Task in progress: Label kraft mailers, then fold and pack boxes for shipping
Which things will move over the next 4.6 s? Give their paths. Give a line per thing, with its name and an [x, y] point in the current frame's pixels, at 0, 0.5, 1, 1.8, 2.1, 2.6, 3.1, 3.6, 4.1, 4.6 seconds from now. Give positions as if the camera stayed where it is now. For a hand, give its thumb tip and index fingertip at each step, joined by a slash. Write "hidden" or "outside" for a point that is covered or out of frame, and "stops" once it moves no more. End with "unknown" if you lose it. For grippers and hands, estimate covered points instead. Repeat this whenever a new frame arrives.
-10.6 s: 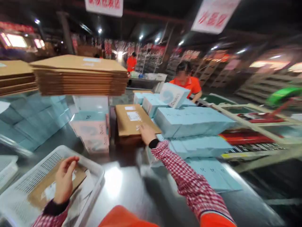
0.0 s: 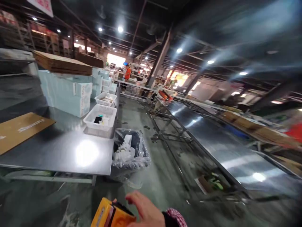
yellow tape dispenser: [111, 216] [155, 170] [174, 150] [162, 120] [159, 115] [144, 107] [136, 104] [127, 98] [127, 98] [119, 97]

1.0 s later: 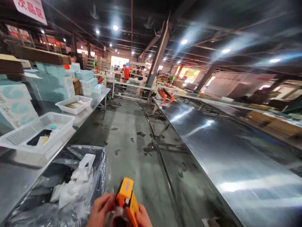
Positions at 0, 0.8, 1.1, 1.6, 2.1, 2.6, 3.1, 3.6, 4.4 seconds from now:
yellow tape dispenser: [126, 201] [137, 131] [136, 123] [121, 111] [113, 106] [105, 100] [105, 99] [101, 99] hidden
left hand: [115, 193]/[118, 199] [132, 116]/[132, 119] [131, 108]/[131, 110] [116, 99]/[117, 102] [107, 90]/[107, 92] [99, 86]/[99, 89] [99, 88]/[100, 90] [98, 82]/[98, 83] [96, 100]/[96, 101]

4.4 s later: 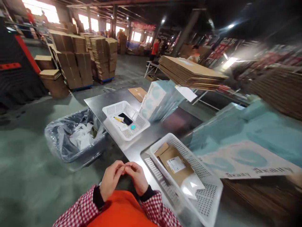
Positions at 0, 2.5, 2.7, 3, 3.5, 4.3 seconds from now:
small kraft cardboard box: [175, 164] [175, 164] [174, 163] [187, 166] [161, 170] [153, 178]
left hand: [124, 166]/[126, 169] [134, 150]/[131, 150] [154, 150]/[150, 145] [153, 146]/[151, 143] [155, 154]/[150, 148] [150, 169]/[151, 164]

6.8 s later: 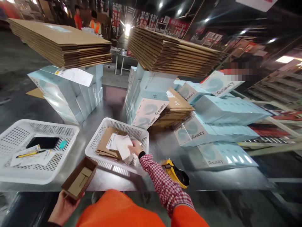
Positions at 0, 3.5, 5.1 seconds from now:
small kraft cardboard box: [80, 179] [130, 185] [129, 174]
white paper slips: [122, 146] [111, 144] [111, 144]
right hand: [131, 146]/[132, 145] [145, 192]/[137, 177] [140, 173]/[133, 169]

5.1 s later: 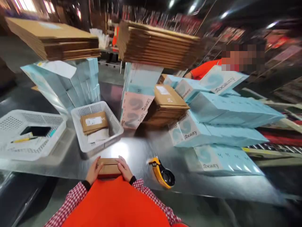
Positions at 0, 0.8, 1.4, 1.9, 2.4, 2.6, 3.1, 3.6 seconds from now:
yellow tape dispenser: [162, 173] [162, 173] [158, 175] [131, 170] [132, 171] [130, 169] [126, 166] [124, 166]
small kraft cardboard box: [109, 168] [112, 168] [120, 166] [124, 176] [121, 174] [119, 174] [119, 172] [118, 174]
left hand: [103, 167]/[100, 162] [102, 161]/[103, 157] [112, 155]/[113, 151] [121, 157]/[121, 156] [121, 159]/[125, 165] [122, 160]/[126, 164] [114, 153]/[113, 157] [114, 156]/[114, 159]
right hand: [118, 168]/[114, 164] [120, 171]/[120, 163] [161, 181]/[161, 175] [135, 172]/[138, 172] [137, 175]/[138, 173] [136, 174]/[133, 164] [130, 168]/[126, 162] [126, 165]/[122, 161]

